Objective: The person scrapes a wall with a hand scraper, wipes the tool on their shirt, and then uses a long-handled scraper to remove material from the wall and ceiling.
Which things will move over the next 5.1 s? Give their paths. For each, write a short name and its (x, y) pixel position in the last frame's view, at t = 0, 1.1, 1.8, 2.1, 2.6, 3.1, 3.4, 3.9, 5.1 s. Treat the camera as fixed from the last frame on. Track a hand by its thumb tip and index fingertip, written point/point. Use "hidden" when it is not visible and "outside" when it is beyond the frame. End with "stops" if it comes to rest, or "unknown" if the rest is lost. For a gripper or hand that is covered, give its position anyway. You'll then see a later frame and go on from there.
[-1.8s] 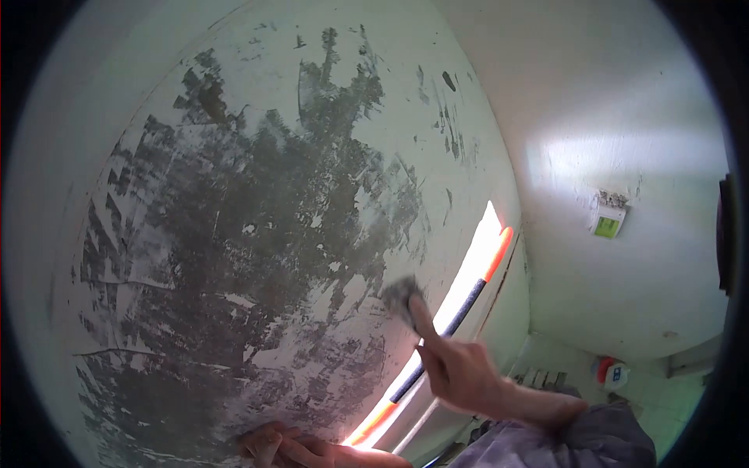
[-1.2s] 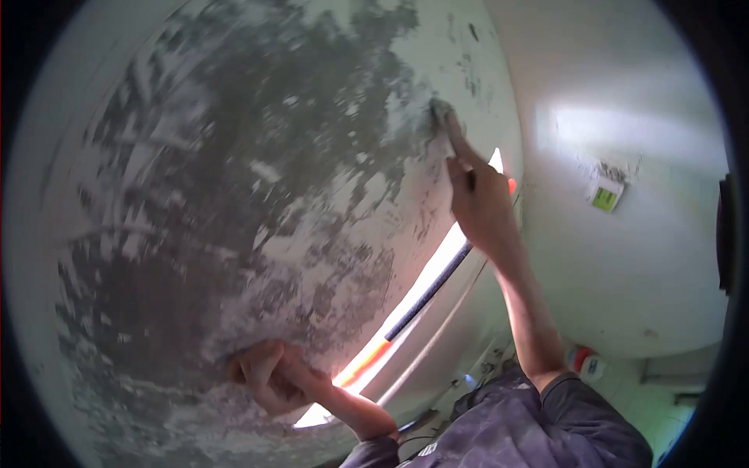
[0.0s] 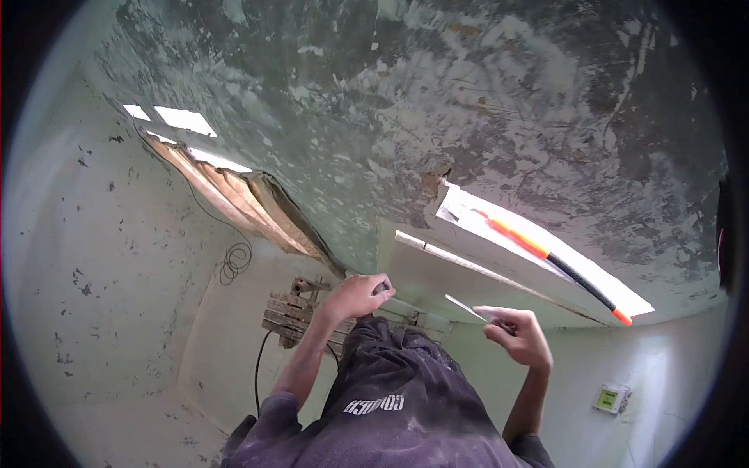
small metal hand scraper: (477, 315) (411, 331) (408, 330) (408, 327) (401, 327) hidden hidden hidden hidden
left hand: (391, 294)/(386, 287) (377, 326)/(377, 322) (376, 322)/(376, 317) (379, 321)/(379, 316) (377, 320)/(380, 316) (380, 330)/(378, 324) (381, 332)/(379, 328) (382, 336)/(383, 331) (529, 334)/(530, 331)
right hand: (486, 330)/(481, 311) (430, 346)/(424, 333) (431, 346)/(424, 333) (432, 342)/(426, 330) (427, 341)/(418, 328) (423, 355)/(410, 341) (420, 358)/(411, 348) (406, 350)/(401, 343) (574, 287)/(583, 279)

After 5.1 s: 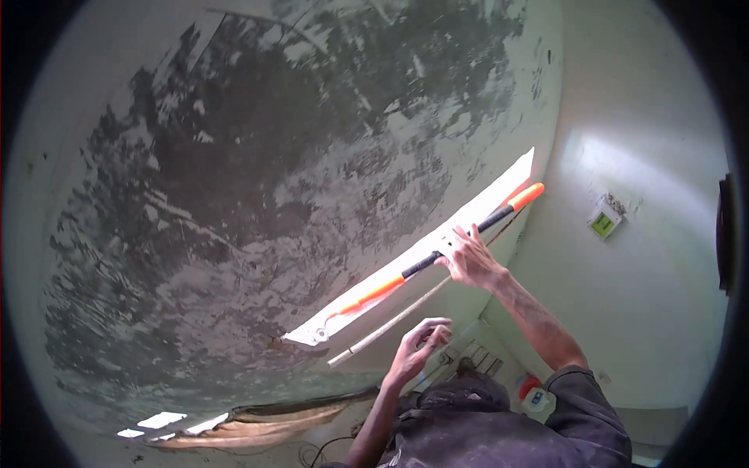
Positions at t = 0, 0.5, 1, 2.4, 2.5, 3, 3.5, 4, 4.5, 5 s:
long scraper with orange and black handle: (418, 267) (497, 358) (486, 307) (504, 278) (500, 295) (504, 288) (514, 281) (514, 279) (516, 276) (518, 270)
left hand: (445, 334)/(450, 326) (451, 329)/(458, 335) (462, 210)/(454, 237) (483, 180)/(472, 203) (477, 198)/(466, 221) (480, 188)/(468, 211) (486, 170)/(474, 197) (485, 165)/(474, 192) (487, 155)/(473, 184) (483, 145)/(471, 175)
right hand: (442, 258)/(442, 244) (520, 369)/(526, 362) (497, 327)/(491, 331) (517, 309)/(508, 316) (514, 318)/(504, 325) (516, 310)/(507, 315) (535, 307)/(522, 308) (536, 301)/(524, 302) stops

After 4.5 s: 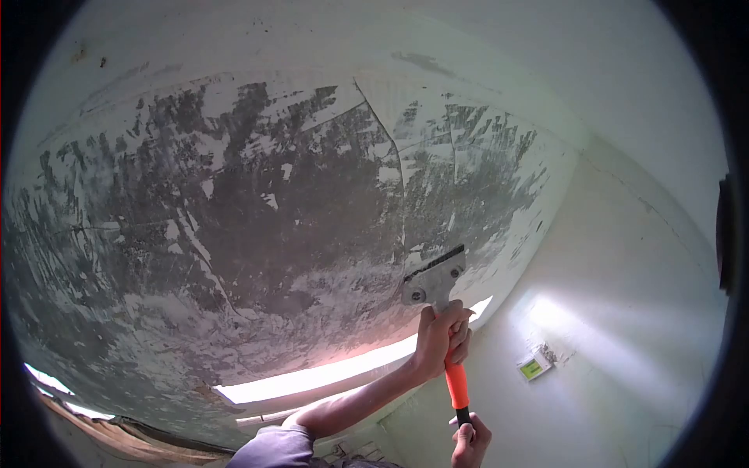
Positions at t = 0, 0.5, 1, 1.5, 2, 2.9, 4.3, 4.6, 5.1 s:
long scraper with orange and black handle: (460, 401) (463, 397) (463, 374) (488, 370) (472, 381) (437, 413) (466, 422) (485, 399) (498, 387)
left hand: (469, 307)/(450, 326) (471, 300)/(453, 320) (483, 248)/(460, 275) (496, 216)/(473, 250) (487, 195)/(462, 234) (481, 186)/(446, 217) (511, 193)/(478, 219) (525, 199)/(489, 220) (514, 189)/(483, 218)
right hand: (467, 422)/(456, 422) (466, 420)/(456, 419) (470, 428)/(448, 437) (497, 432)/(478, 446) (478, 458)/outside outside outside outside outside

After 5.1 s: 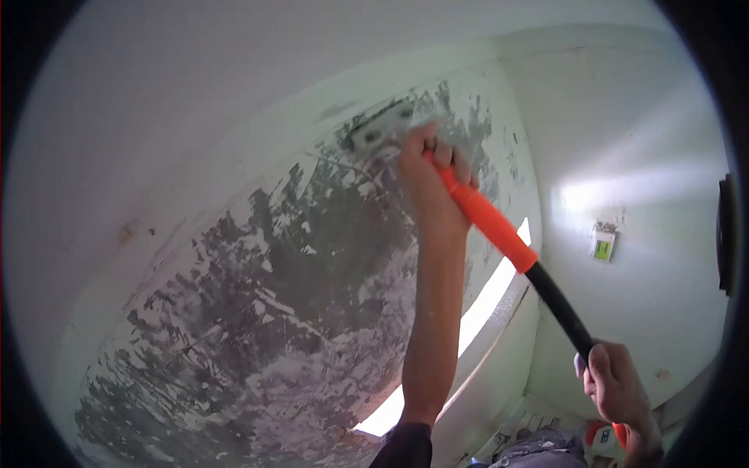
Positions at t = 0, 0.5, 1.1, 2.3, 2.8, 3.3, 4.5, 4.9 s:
long scraper with orange and black handle: (525, 262) (494, 324) (456, 392) (392, 454) (389, 452) outside outside (440, 426)
left hand: (431, 138)/(427, 169) (376, 177)/(376, 214) (338, 212)/(337, 249) (260, 247)/(270, 281) (244, 271)/(256, 310) (201, 317)/(214, 348) (204, 309)/(218, 341) (357, 272)/(358, 306)
right hand: (596, 341)/(587, 379) (561, 410)/(556, 412) (528, 464)/(525, 467) outside outside outside outside outside

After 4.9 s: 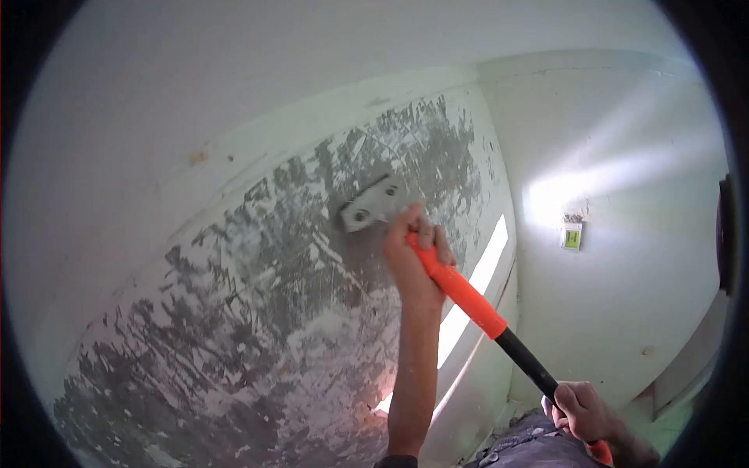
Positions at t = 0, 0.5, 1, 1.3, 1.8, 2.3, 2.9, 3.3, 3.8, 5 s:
long scraper with orange and black handle: (495, 329) (499, 254) (504, 250) (507, 253) (529, 266) (530, 229) (533, 214) (536, 191) (539, 194) (535, 158)
left hand: (415, 205)/(415, 233) (424, 144)/(426, 173) (407, 138)/(415, 162) (408, 130)/(412, 153) (462, 175)/(466, 192) (458, 139)/(465, 156) (488, 152)/(490, 164) (491, 137)/(492, 149) (493, 139)/(495, 148) (490, 111)/(491, 123)
right hand: (561, 380)/(551, 417) (562, 322)/(552, 345) (572, 339)/(559, 344) (572, 341)/(564, 336) (590, 345)/(579, 362) (600, 309)/(593, 323) (593, 296)/(590, 321) (605, 275)/(603, 296) (607, 284)/(607, 305) (617, 240)/(617, 263)

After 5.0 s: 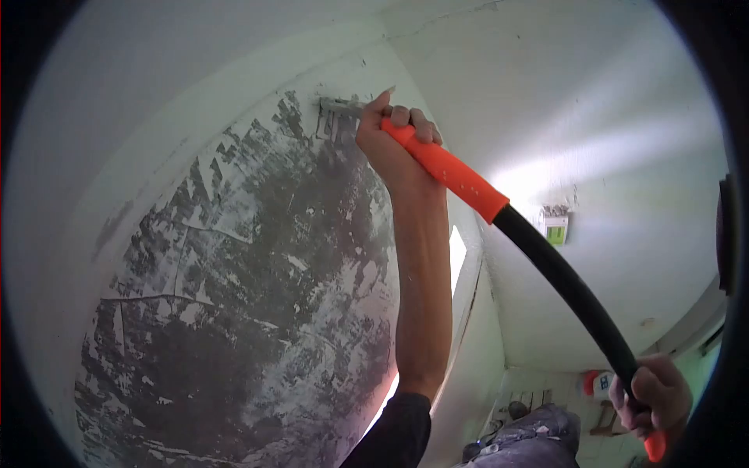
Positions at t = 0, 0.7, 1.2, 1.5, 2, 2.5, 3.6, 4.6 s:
long scraper with orange and black handle: (496, 209) (498, 244) (485, 198) (486, 172) (496, 193) (506, 194) (493, 153) (504, 219)
left hand: (384, 98)/(390, 125) (359, 104)/(370, 131) (363, 77)/(367, 99) (367, 72)/(370, 97) (377, 81)/(384, 99) (384, 88)/(387, 100) (409, 79)/(411, 92) (417, 127)/(421, 144)
right hand: (637, 373)/(624, 394) (641, 418)/(625, 436) (644, 376)/(616, 425) (655, 354)/(634, 404) (661, 338)/(644, 386) (665, 302)/(661, 358) (644, 304)/(629, 347) (597, 334)/(593, 364)

